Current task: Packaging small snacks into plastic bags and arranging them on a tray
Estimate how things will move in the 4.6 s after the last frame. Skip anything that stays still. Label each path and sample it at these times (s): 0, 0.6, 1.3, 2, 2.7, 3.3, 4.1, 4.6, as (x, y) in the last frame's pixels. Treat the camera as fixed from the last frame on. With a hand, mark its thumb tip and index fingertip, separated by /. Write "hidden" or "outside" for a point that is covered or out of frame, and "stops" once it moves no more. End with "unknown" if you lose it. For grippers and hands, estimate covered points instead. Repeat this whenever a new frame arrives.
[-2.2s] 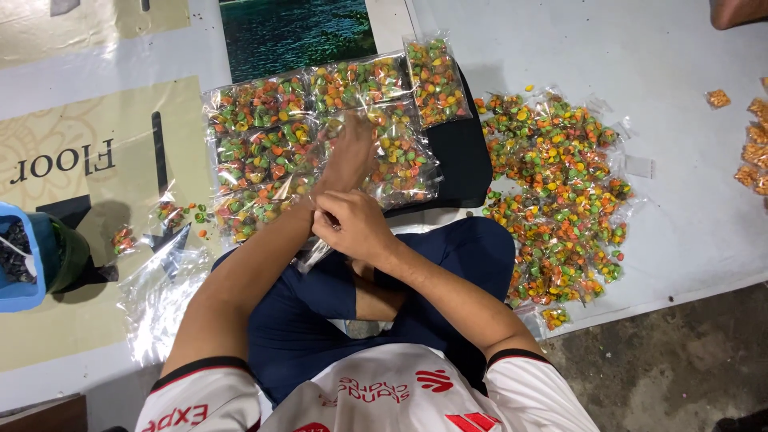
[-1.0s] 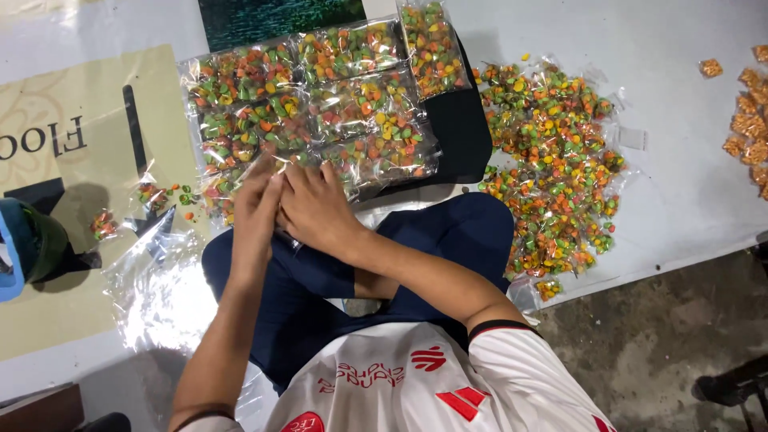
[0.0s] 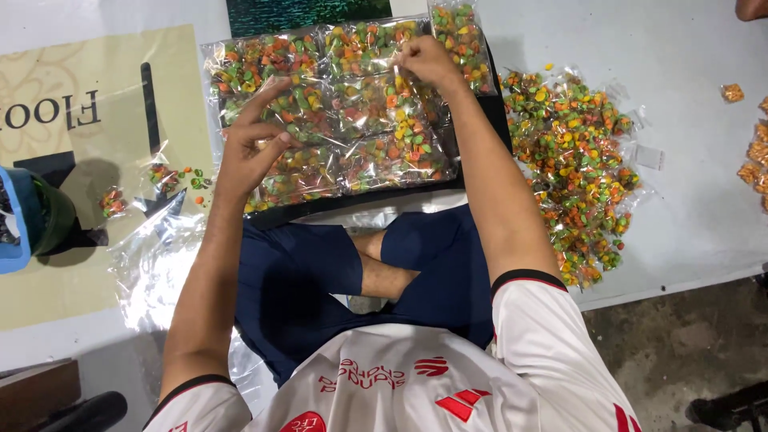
large clear plastic bag: (336, 110) (353, 99) (339, 126) (354, 131) (348, 121) (342, 127) (321, 140) (323, 137)
small packet of colorful snacks: hidden hidden hidden hidden (525, 80) (543, 70) (288, 195) (286, 197)
left hand: (291, 132)/(302, 143) (293, 132)/(308, 144) (271, 133)/(269, 119) (282, 157)/(237, 115) (277, 160)/(272, 163) (277, 163)/(285, 159) (280, 174)/(283, 167) (271, 171)/(275, 173)
right hand: (401, 60)/(401, 66) (430, 30)/(429, 33) (384, 94)/(387, 79) (552, 131)/(547, 139) (544, 80)/(547, 65) (565, 48)/(570, 39) (281, 170)/(285, 159) (294, 179)/(292, 170)

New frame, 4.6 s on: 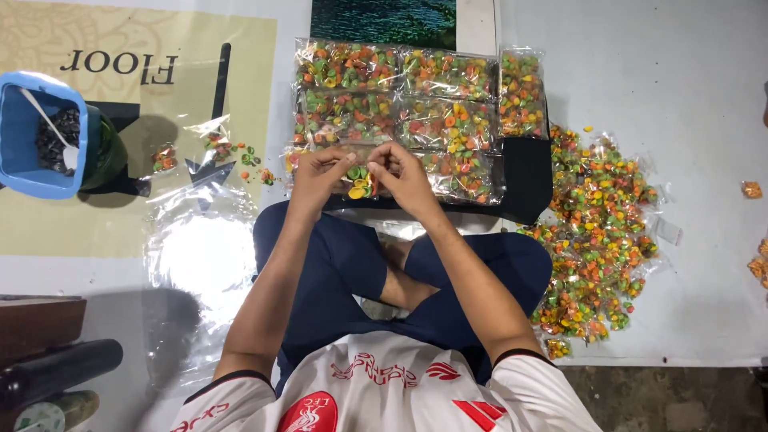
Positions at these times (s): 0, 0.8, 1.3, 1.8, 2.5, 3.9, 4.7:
large clear plastic bag: (408, 134) (406, 132) (404, 134) (393, 150) (397, 144) (412, 135) (410, 129)
small packet of colorful snacks: (359, 180) (363, 177) (356, 173) (311, 155) (399, 112) (444, 96) (437, 89)
left hand: (354, 153)/(356, 156) (353, 160)/(362, 152) (358, 184)/(359, 159) (295, 157)/(310, 159) (405, 108)/(401, 115) (448, 99)/(443, 95) (445, 101)/(436, 90)
right hand: (370, 166)/(370, 157) (375, 162)/(366, 159) (369, 161)/(361, 158) (331, 157)/(365, 147) (367, 164)/(372, 170) (372, 172)/(379, 182) (370, 172)/(380, 181)

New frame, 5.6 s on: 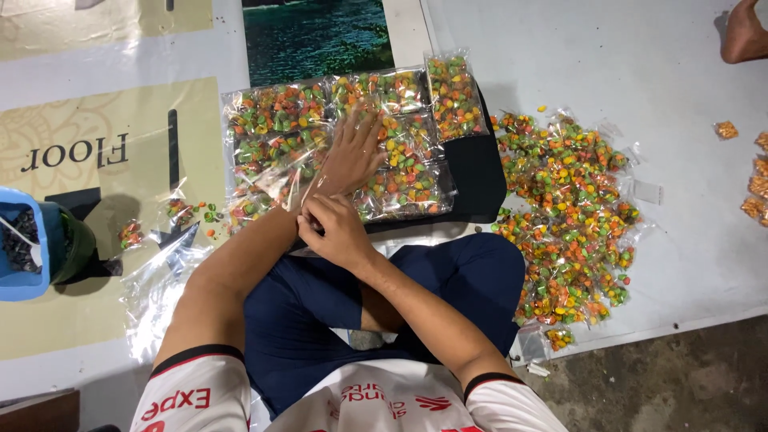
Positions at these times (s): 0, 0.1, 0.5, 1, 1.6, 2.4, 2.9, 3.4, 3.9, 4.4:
large clear plastic bag: (336, 166) (337, 164) (337, 168) (339, 174) (346, 177) (357, 162) (358, 160) (361, 158) (336, 169) (318, 177)
small packet of colorful snacks: hidden hidden hidden hidden hidden hidden (555, 171) (561, 173) (401, 180) (303, 219)
left hand: (391, 152)/(382, 120) (391, 150)/(382, 118) (389, 163)/(379, 130) (354, 176)/(358, 151) (289, 188)/(299, 185) (299, 214)/(294, 191) (302, 211)/(297, 193) (308, 208)/(262, 191) (302, 212)/(311, 201) (298, 204)/(297, 195)
right hand: (299, 216)/(309, 226) (299, 218)/(309, 224) (302, 210)/(312, 215) (291, 209)/(297, 208) (313, 255)/(316, 240) (547, 183)/(550, 163) (553, 197)/(545, 178) (548, 174)/(562, 164) (391, 194)/(404, 168) (313, 206)/(303, 193)

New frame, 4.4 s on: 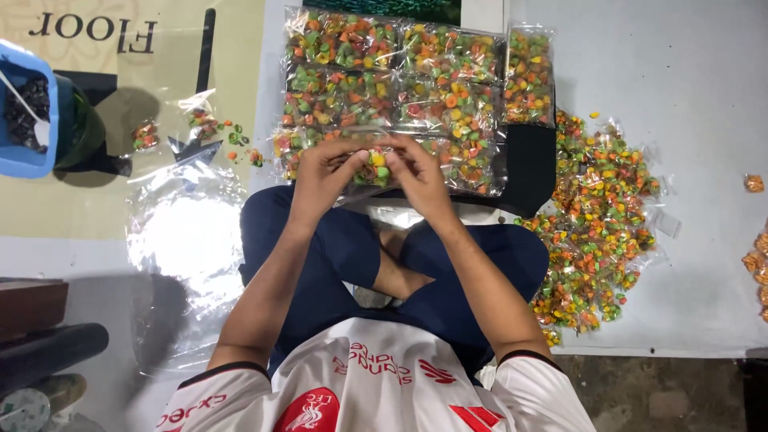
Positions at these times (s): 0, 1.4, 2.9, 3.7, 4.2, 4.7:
large clear plastic bag: (402, 126) (392, 134) (415, 137) stops
small packet of colorful snacks: (373, 167) (306, 165) (462, 136) (465, 155) hidden hidden
left hand: (373, 150)/(373, 140) (299, 162)/(302, 159) (464, 140)/(476, 126) (441, 163)/(461, 142) (348, 159)/(377, 153) (358, 178)/(361, 164)
right hand: (387, 156)/(379, 139) (367, 165)/(378, 150) (382, 155)/(387, 153) (379, 156)/(387, 151) (474, 178)/(476, 170) (555, 163)/(561, 176)

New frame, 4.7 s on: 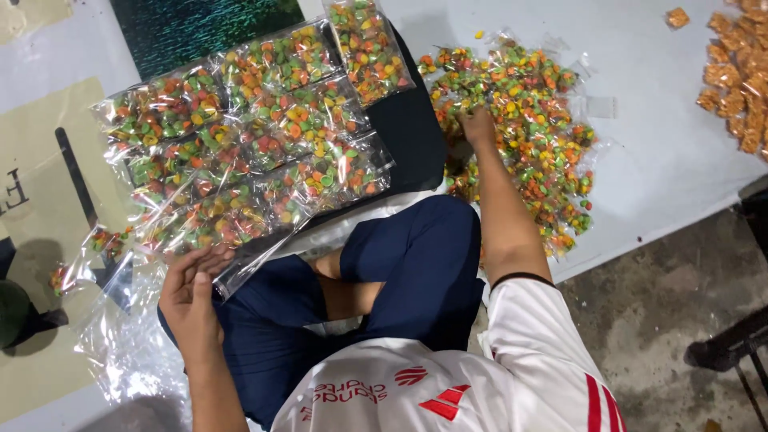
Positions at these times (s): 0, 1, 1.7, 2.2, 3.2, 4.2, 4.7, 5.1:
large clear plastic bag: (264, 186) (239, 191) (220, 201) (220, 201) (220, 201) (239, 195) (255, 178) (247, 174)
small packet of colorful snacks: (470, 113) (449, 119) (198, 285) (197, 295) (190, 322) (237, 201) (284, 153) (278, 152)
left hand: (204, 268)/(205, 250) (198, 277)/(159, 295) (177, 276)/(190, 276) (176, 286)/(187, 291) (191, 333)/(149, 341) (243, 210)/(243, 188) (287, 167)/(283, 156) (285, 168)/(285, 162)
right hand: (456, 109)/(469, 119) (468, 101)/(468, 97) (197, 268)/(203, 271) (211, 267)/(203, 249) (201, 329)/(190, 309) (294, 253)/(285, 244) (335, 243)/(325, 234) (395, 219)/(389, 215)

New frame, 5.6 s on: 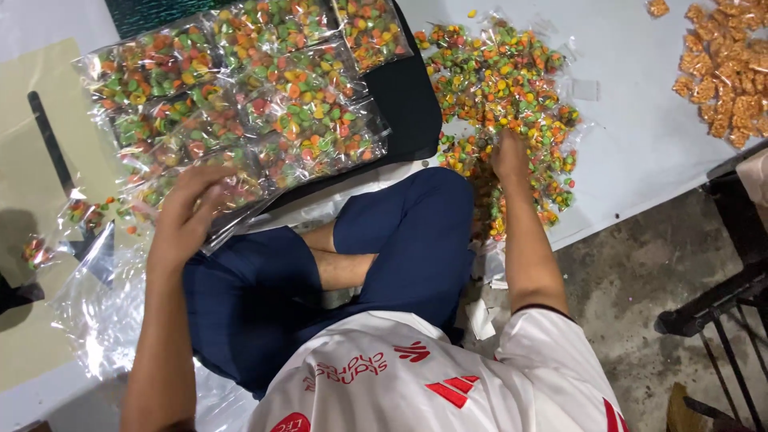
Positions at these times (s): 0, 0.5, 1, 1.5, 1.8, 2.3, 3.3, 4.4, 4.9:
large clear plastic bag: (252, 138) (244, 149) (244, 154) (243, 153) (240, 154) (228, 158) (228, 158) (218, 174) (236, 141)
small packet of colorful snacks: hidden hidden (513, 131) (511, 139) (511, 129) (310, 240) (266, 257) (154, 229) (174, 173)
left hand: (221, 190)/(235, 176) (194, 224)/(206, 214) (178, 230)/(184, 220) (178, 236)/(184, 226) (167, 244)/(164, 234) (301, 238)/(291, 198) (249, 279)/(252, 250) (146, 231)/(140, 225) (220, 197)/(201, 192)
right hand: (496, 147)/(498, 135) (497, 131)/(501, 132) (518, 122)/(514, 123) (514, 140)/(514, 140) (509, 120)/(509, 117) (305, 196)/(296, 191) (281, 225)/(267, 221) (261, 237)/(244, 229) (331, 198)/(317, 196)

